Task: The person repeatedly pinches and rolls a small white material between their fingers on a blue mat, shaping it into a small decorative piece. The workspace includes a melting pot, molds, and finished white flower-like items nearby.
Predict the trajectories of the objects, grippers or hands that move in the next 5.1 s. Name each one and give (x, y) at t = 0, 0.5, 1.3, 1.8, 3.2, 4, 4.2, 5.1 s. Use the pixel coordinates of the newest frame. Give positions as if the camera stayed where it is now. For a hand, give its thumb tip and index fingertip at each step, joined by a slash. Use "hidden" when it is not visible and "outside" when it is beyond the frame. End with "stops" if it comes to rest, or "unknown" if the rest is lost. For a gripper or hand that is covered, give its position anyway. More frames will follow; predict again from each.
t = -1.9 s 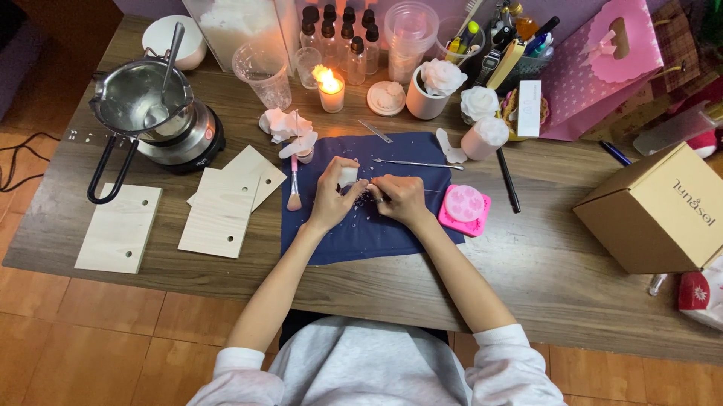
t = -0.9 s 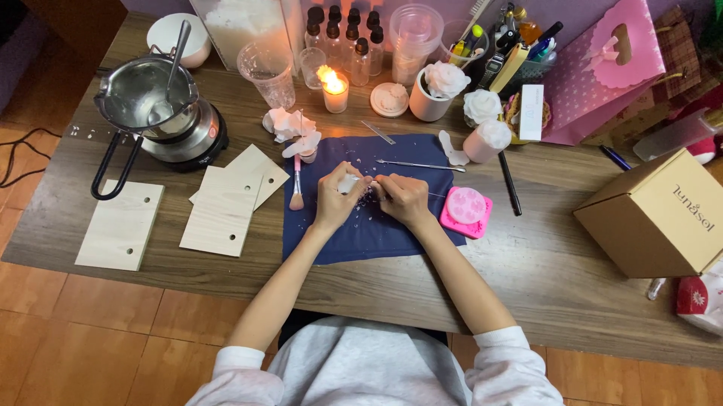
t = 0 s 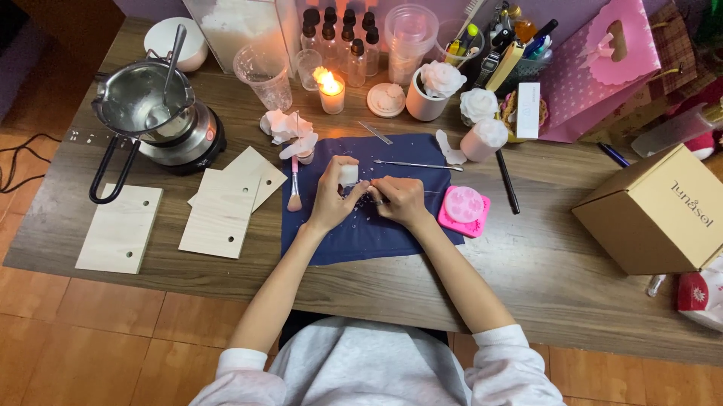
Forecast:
left hand: (368, 182)/(357, 166) (367, 181)/(360, 170) (368, 181)/(359, 174) (368, 178)/(362, 183) (368, 180)/(360, 174) (368, 177)/(355, 168) (367, 177)/(356, 159) (365, 178)/(358, 168)

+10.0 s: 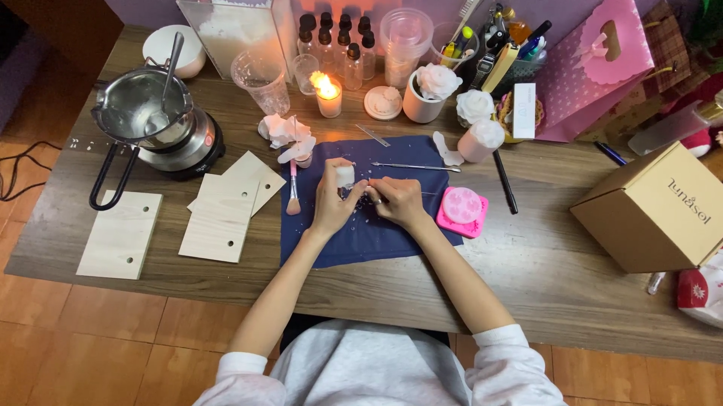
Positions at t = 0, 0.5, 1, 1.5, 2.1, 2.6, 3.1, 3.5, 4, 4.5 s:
small white wax piece: (345, 176) (346, 183) (344, 188) (346, 177) (347, 181) (344, 186) (346, 178) (347, 182) (345, 190) (335, 180)
left hand: (366, 182)/(349, 166) (366, 183)/(353, 174) (369, 184)/(353, 181) (370, 185)/(353, 165) (367, 185)/(354, 172) (369, 184)/(355, 179) (371, 185)/(353, 168) (367, 185)/(354, 175) (371, 184)/(359, 187) (355, 173)/(349, 171)

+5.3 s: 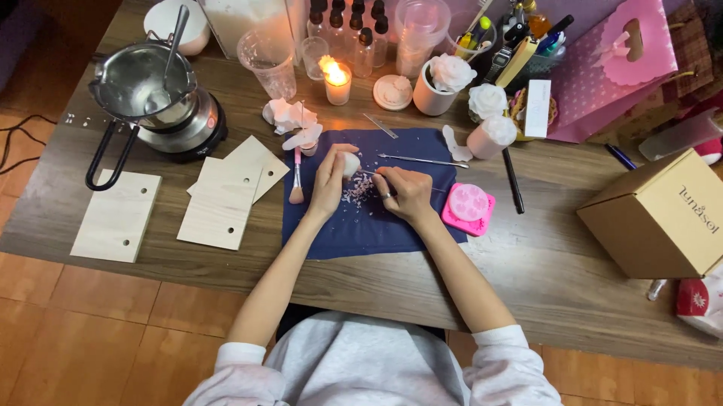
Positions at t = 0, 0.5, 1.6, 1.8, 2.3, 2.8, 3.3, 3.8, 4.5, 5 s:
left hand: (340, 151)/(357, 151) (348, 164)/(354, 146) (373, 175)/(360, 161) (375, 176)/(363, 161) (373, 176)/(362, 163) (374, 177)/(363, 165) (374, 174)/(360, 158) (372, 175)/(361, 161) (373, 176)/(363, 168) (375, 175)/(363, 168)

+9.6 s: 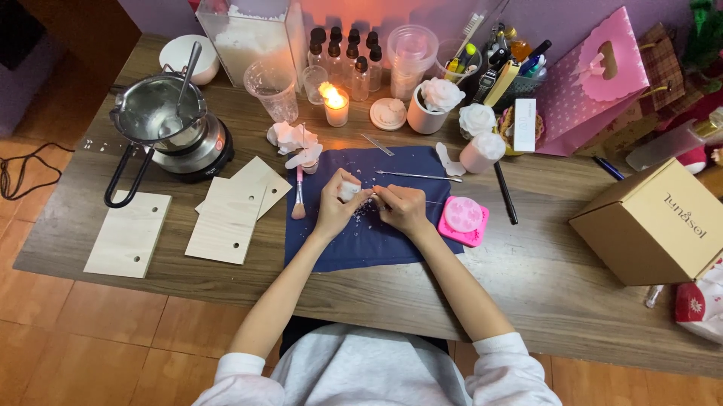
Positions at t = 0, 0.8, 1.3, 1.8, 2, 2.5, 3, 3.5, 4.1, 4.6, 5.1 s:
left hand: (373, 193)/(360, 189) (351, 173)/(355, 163) (352, 181)/(357, 164) (375, 196)/(358, 167) (371, 191)/(359, 173) (370, 190)/(358, 173) (370, 190)/(360, 179) (368, 189)/(356, 173) (370, 188)/(351, 170) (367, 188)/(359, 176) (367, 188)/(360, 178)

